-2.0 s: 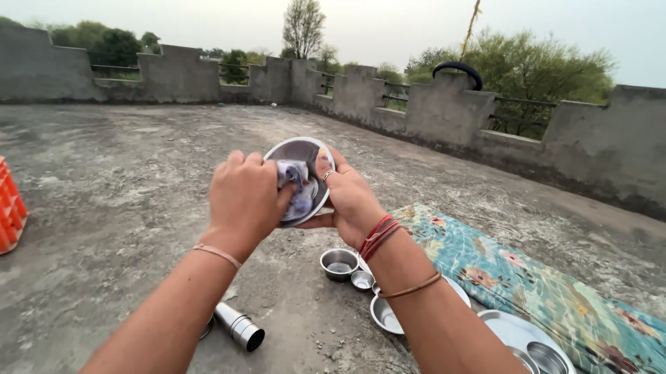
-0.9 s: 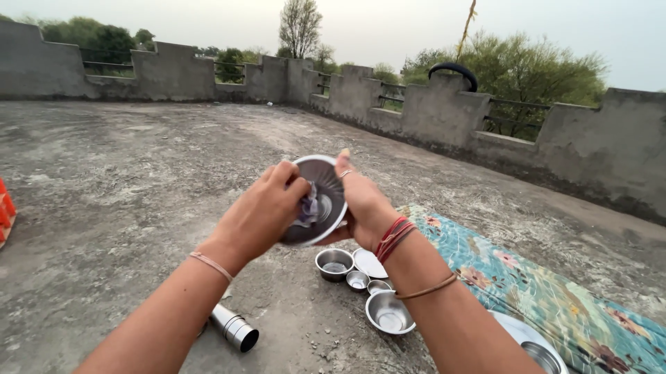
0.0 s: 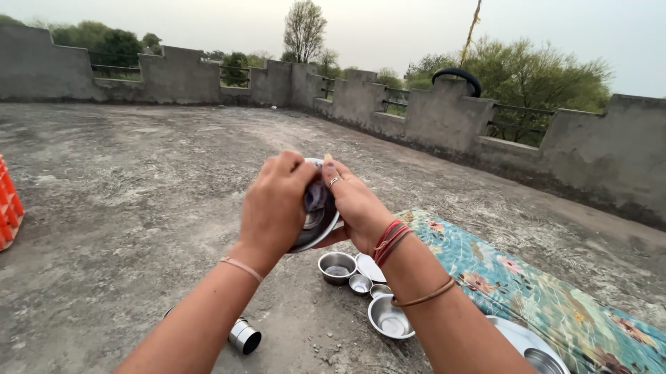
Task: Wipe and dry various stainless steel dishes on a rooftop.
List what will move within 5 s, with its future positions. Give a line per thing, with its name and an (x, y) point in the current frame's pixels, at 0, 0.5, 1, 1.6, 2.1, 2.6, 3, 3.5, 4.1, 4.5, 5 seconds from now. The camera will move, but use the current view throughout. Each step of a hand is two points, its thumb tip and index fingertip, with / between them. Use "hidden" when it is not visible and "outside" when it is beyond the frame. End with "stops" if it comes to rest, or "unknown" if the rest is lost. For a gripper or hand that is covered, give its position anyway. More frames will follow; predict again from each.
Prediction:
round steel bowl: (309, 206) (297, 194) (301, 190) (302, 192) (310, 201) (317, 191) (310, 200) (305, 208) (314, 195) (310, 209) (321, 191)
purple and white cloth: (313, 195) (320, 189) (313, 223) (290, 163) (309, 217) (315, 211) (313, 184) (312, 188) (317, 216) (303, 197) (327, 211)
left hand: (302, 182)/(314, 169) (317, 187)/(322, 174) (314, 210)/(314, 207) (279, 165)/(275, 147) (303, 229)/(307, 214) (305, 208)/(303, 196) (300, 186)/(312, 161) (311, 185)/(314, 174) (308, 223)/(320, 212) (294, 196)/(301, 187) (341, 231)/(326, 206)
right hand: (327, 163)/(319, 161) (332, 159)/(323, 155) (330, 155)/(321, 155) (328, 143)/(306, 150) (334, 152)/(318, 161) (342, 150)/(326, 157) (328, 155)/(312, 158) (325, 148)/(308, 164) (344, 151)/(329, 159) (329, 161)/(316, 169) (351, 187)/(328, 186)

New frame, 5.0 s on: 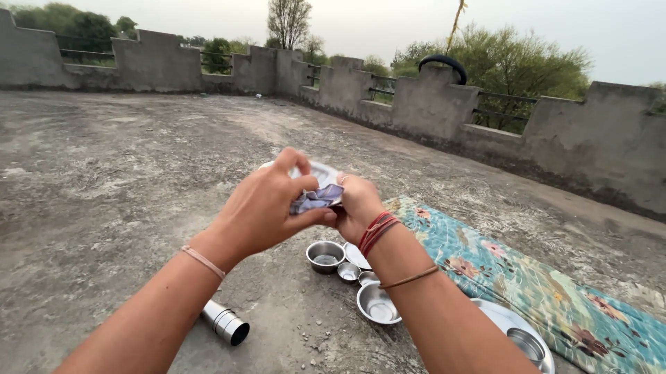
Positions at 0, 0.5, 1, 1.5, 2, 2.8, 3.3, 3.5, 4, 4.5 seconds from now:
round steel bowl: (310, 179) (278, 195) (297, 198) (294, 166) (305, 152) (298, 177) (320, 119) (306, 113) (307, 139) (303, 189)
purple and white cloth: (316, 198) (224, 146) (295, 164) (247, 146) (290, 183) (258, 167) (290, 176) (287, 176) (271, 177) (259, 156)
left hand: (332, 218)/(315, 194) (250, 144)/(232, 152) (296, 183)/(301, 157) (249, 151)/(239, 134) (287, 176)/(277, 170) (256, 154)/(253, 129) (289, 162)/(266, 117) (293, 170)/(249, 116) (269, 177)/(235, 116) (257, 160)/(244, 111)
right hand: (340, 174)/(317, 173) (304, 157)/(288, 166) (322, 137)/(288, 151) (346, 146)/(310, 145) (346, 134)/(317, 132) (312, 124)/(312, 164) (382, 129)/(343, 117) (365, 118)/(327, 111) (364, 116)/(336, 118) (309, 139)/(310, 160)

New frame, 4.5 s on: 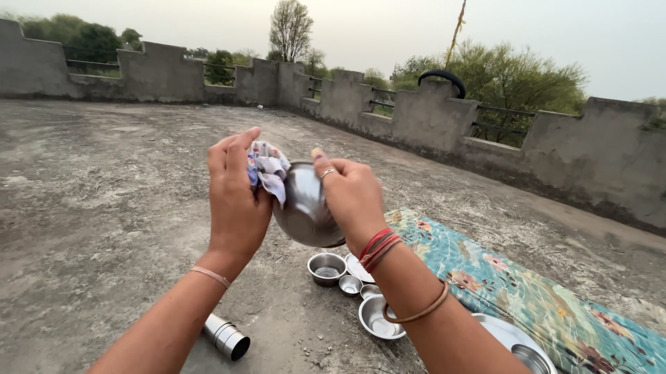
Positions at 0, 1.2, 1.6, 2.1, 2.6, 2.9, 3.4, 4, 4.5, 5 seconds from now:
round steel bowl: (310, 204) (310, 210) (312, 194) (321, 168) (319, 169) (313, 195) (316, 199) (310, 172) (316, 234) (313, 215)
purple and white cloth: (267, 170) (283, 168) (261, 160) (251, 168) (253, 173) (263, 162) (274, 168) (247, 182) (310, 199) (281, 173)
left hand: (265, 174)/(254, 126) (308, 162)/(295, 147) (281, 158)/(273, 144) (264, 157)/(279, 154) (260, 165)/(275, 162) (281, 164)/(279, 167) (296, 169)/(305, 167) (256, 172)/(277, 169) (311, 204)/(310, 185) (293, 181)/(298, 173)
right hand: (316, 154)/(317, 174) (307, 153)/(316, 186) (323, 140)/(322, 179) (376, 143)/(361, 137) (376, 142)/(352, 141) (346, 157)/(335, 170) (335, 155)/(328, 173) (362, 154)/(331, 155) (329, 167)/(311, 199) (329, 159)/(324, 179)

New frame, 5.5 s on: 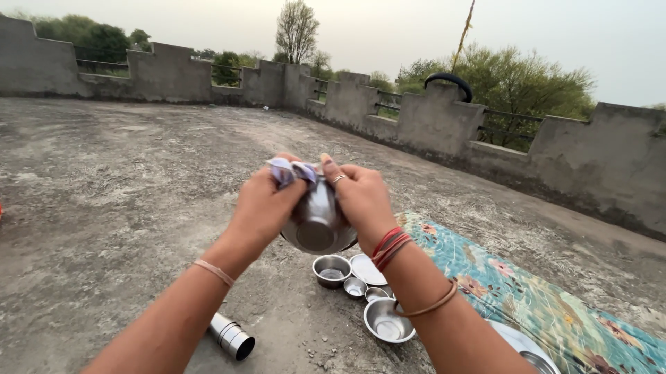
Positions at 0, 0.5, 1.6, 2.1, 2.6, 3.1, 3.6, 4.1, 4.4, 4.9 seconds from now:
round steel bowl: (318, 213) (320, 209) (299, 177) (308, 159) (316, 196) (313, 173) (301, 166) (312, 192) (317, 166) (296, 174)
purple and white cloth: (293, 171) (297, 168) (230, 165) (322, 184) (303, 166) (252, 159) (319, 175) (268, 155) (269, 164) (324, 186)
left hand: (301, 177)/(306, 174) (308, 173)/(312, 174) (245, 165)/(253, 173) (334, 201)/(335, 166) (309, 161)/(299, 151) (256, 156)/(259, 162) (337, 186)/(326, 181) (276, 157)/(273, 153) (273, 166)/(265, 165) (340, 204)/(339, 183)
right hand: (325, 159)/(322, 183) (323, 151)/(321, 180) (349, 140)/(309, 149) (349, 142)/(320, 144) (335, 132)/(322, 193) (358, 127)/(338, 138) (336, 140)/(305, 147) (331, 140)/(320, 153) (364, 130)/(334, 135) (343, 135)/(310, 151)

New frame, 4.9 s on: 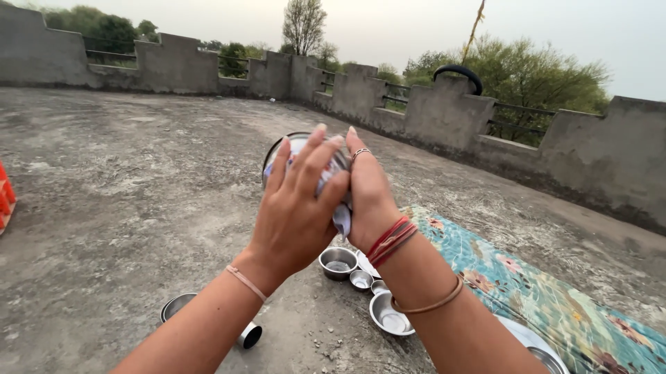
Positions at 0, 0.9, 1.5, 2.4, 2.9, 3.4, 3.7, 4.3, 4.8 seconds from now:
round steel bowl: (302, 169) (310, 181) (301, 175) (322, 198) (444, 192) outside outside outside outside
purple and white cloth: (331, 182) (255, 148) (309, 180) (314, 200) (371, 189) (660, 296) outside outside outside
left hand: (346, 201)/(346, 179) (270, 140)/(258, 149) (309, 185)/(301, 154) (304, 193)/(312, 182) (391, 194)/(376, 187) outside/(647, 248) outside outside outside
right hand: (351, 129)/(317, 146) (299, 166)/(332, 133) (328, 140)/(286, 152) (333, 143)/(293, 173) (508, 153)/(440, 165) outside outside outside outside

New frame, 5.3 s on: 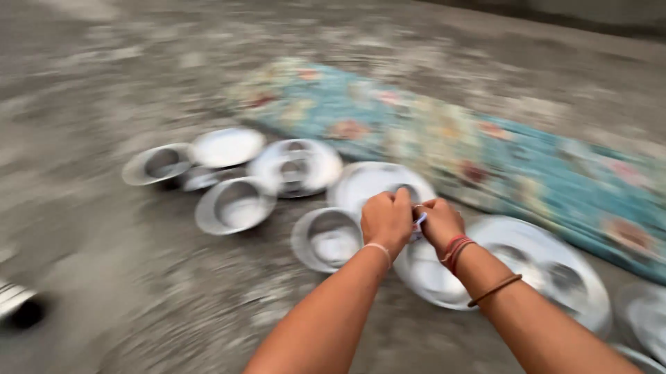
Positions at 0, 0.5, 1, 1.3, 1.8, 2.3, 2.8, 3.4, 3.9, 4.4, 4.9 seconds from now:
purple and white cloth: (418, 222) (174, 282) outside outside outside outside outside outside outside outside outside
left hand: (400, 189)/(403, 206) (30, 214)/(39, 221) outside outside outside outside outside outside outside outside outside
right hand: (413, 208)/(421, 210) (76, 233)/(94, 209) outside outside outside outside outside outside outside unknown

